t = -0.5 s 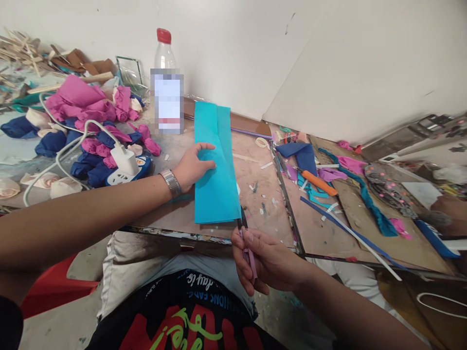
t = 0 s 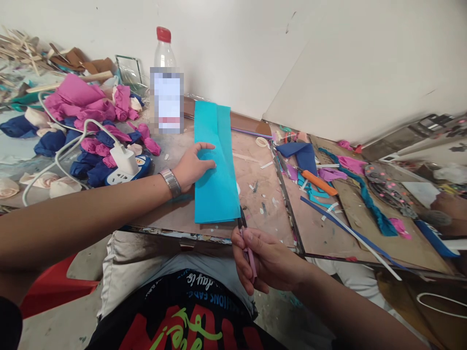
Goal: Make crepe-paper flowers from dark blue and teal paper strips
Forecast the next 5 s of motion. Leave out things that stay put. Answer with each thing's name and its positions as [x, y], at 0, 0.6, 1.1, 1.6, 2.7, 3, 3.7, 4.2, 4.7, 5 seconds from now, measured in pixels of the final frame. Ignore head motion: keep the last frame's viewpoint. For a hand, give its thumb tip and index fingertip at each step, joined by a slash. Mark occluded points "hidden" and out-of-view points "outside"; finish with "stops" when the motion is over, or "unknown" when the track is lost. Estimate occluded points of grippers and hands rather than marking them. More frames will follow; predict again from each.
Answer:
teal crepe paper sheet: [215, 162] [215, 162] [217, 165] [217, 165] [220, 168] stops
pink-handled scissors: [247, 242] [246, 242] [248, 239] [247, 237] [249, 231] [250, 230] [251, 229] [251, 227] stops
left hand: [216, 165]/[214, 148] [216, 165]/[214, 148] [219, 167]/[217, 149] [220, 167]/[217, 150] [223, 168]/[220, 150] [225, 169]/[221, 151] [224, 169]/[220, 151] [224, 169]/[221, 152] stops
right hand: [243, 229]/[240, 247] [242, 228]/[240, 246] [245, 224]/[236, 240] [244, 221]/[237, 239] [250, 217]/[234, 239] [248, 216]/[239, 241] [251, 214]/[239, 240] [251, 211]/[239, 236] [251, 210]/[238, 238] [249, 210]/[246, 246]

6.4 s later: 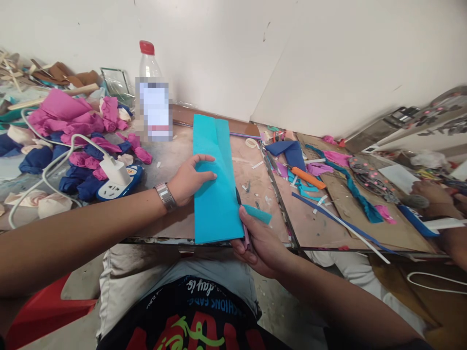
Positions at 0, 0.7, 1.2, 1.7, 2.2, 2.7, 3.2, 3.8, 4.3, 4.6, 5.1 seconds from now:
teal crepe paper sheet: [215, 178] [217, 185] [217, 188] [218, 192] [214, 188] [214, 189] [214, 191] stops
pink-handled scissors: [243, 220] [243, 220] [242, 218] [243, 217] [243, 219] [241, 221] [239, 220] [239, 225] [241, 225] [241, 226] [235, 225]
left hand: [221, 176]/[214, 160] [219, 171]/[212, 160] [220, 173]/[213, 162] [223, 173]/[215, 164] [219, 170]/[213, 160] [220, 167]/[213, 161] [222, 171]/[214, 160] [223, 178]/[217, 156] [225, 178]/[216, 148] [224, 170]/[204, 135] [221, 166]/[226, 161]
right hand: [239, 205]/[232, 229] [239, 204]/[237, 227] [239, 204]/[239, 228] [242, 205]/[240, 228] [242, 210]/[241, 234] [238, 210]/[238, 233] [238, 206]/[234, 229] [233, 212]/[231, 230] [240, 217]/[226, 226] [243, 225]/[227, 234] [234, 229]/[215, 207]

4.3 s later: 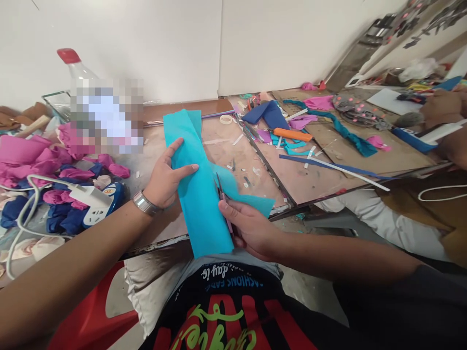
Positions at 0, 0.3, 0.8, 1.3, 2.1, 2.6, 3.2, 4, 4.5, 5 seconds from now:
teal crepe paper sheet: [196, 183] [194, 182] [193, 184] [195, 187] [196, 191] [196, 190] [197, 191] stops
left hand: [200, 165]/[184, 138] [195, 158]/[167, 129] [189, 155]/[196, 148] [192, 160]/[201, 154] [186, 165]/[202, 158] [178, 165]/[201, 154] [177, 166]/[199, 153] [177, 167]/[198, 156] [177, 168]/[200, 155] [177, 170]/[201, 155]
right hand: [217, 199]/[214, 211] [219, 206]/[215, 219] [212, 213]/[196, 197] [219, 204]/[207, 194] [222, 197]/[217, 212] [224, 201]/[213, 202] [226, 201]/[215, 198] [225, 200]/[215, 199] [229, 198]/[219, 193] [236, 192]/[215, 195]

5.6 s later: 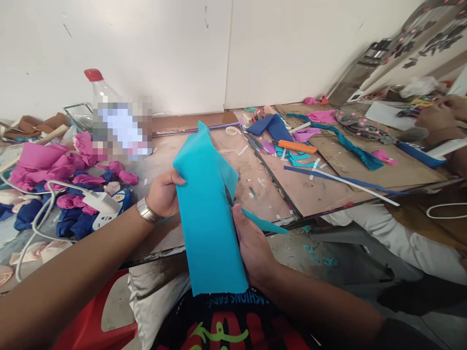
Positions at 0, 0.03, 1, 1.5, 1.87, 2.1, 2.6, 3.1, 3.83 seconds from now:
pink-handled scissors: [232, 205] [232, 205] [232, 205] [231, 199] [230, 198] [228, 198] [230, 196] [231, 196] [226, 201]
right hand: [233, 200]/[212, 205] [234, 200]/[212, 205] [235, 198]/[213, 203] [234, 193]/[211, 196] [232, 194]/[212, 195] [231, 194]/[211, 195] [232, 190]/[213, 192] [233, 189]/[213, 191] [231, 196]/[210, 197]

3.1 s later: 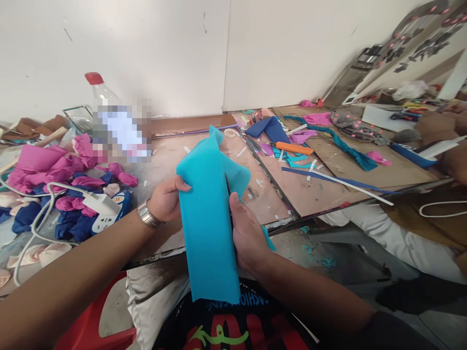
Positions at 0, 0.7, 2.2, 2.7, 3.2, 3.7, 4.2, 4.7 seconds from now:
teal crepe paper sheet: [207, 209] [203, 213] [198, 218] [195, 218] [194, 215] [194, 206] stops
pink-handled scissors: [230, 196] [225, 202] [221, 198] [220, 200] [217, 199] [217, 193] [219, 189] [218, 188]
left hand: [193, 185]/[211, 175] [187, 177]/[208, 168] [185, 181]/[211, 172] [170, 152]/[204, 162] [175, 168]/[198, 156] [174, 177]/[203, 160] [176, 180]/[204, 170] [177, 180]/[204, 168]
right hand: [232, 190]/[212, 192] [230, 197]/[209, 198] [224, 193]/[207, 195] [224, 194]/[203, 200] [222, 195]/[201, 199] [220, 190]/[204, 190] [222, 186]/[206, 188] [222, 185]/[201, 188]

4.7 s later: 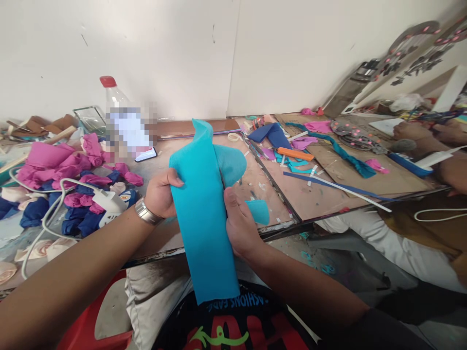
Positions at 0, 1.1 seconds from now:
left hand: [186, 180]/[211, 170] [183, 171]/[199, 146]

